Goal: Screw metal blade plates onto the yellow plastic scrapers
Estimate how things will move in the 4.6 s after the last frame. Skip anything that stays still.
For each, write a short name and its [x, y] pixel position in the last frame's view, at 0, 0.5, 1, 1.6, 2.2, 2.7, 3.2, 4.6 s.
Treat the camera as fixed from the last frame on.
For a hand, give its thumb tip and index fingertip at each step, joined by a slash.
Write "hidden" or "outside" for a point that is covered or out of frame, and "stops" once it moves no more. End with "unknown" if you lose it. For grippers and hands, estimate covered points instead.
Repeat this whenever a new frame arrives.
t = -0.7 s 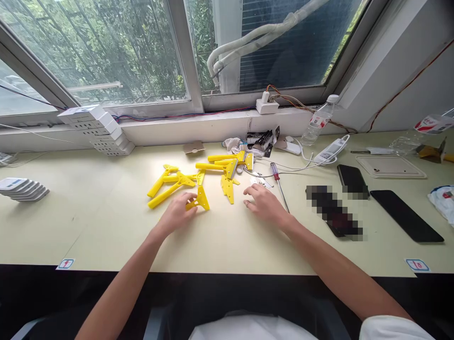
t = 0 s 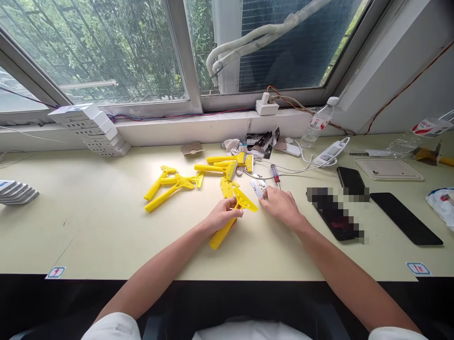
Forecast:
metal blade plate: [256, 191] [255, 191] [257, 189] [256, 184] [257, 208] [252, 209] [252, 210] [248, 207]
left hand: [246, 214]/[246, 210] [244, 212]/[244, 209] [244, 212]/[243, 208] [245, 219]/[250, 210] [248, 223]/[250, 216] [248, 223]/[251, 216] [247, 224]/[250, 218] [242, 221]/[244, 218]
right hand: [262, 198]/[265, 199] [261, 197]/[266, 198] [264, 194]/[266, 199] [270, 179]/[271, 182] [250, 196]/[250, 196] [247, 204]/[245, 201] [249, 206]/[248, 202] [247, 212]/[246, 205]

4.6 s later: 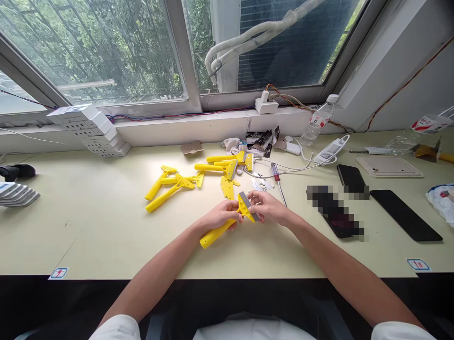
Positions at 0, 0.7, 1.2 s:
yellow plastic scraper: [226, 225] [210, 210] [213, 210]
metal blade plate: [249, 206] [226, 188] [228, 189]
yellow plastic cover plate: [229, 191] [237, 202] [244, 208]
left hand: [243, 220]/[245, 216] [222, 197]/[222, 196] [225, 198]/[227, 196]
right hand: [247, 210]/[246, 204] [238, 212]/[239, 213] [255, 214]/[255, 213]

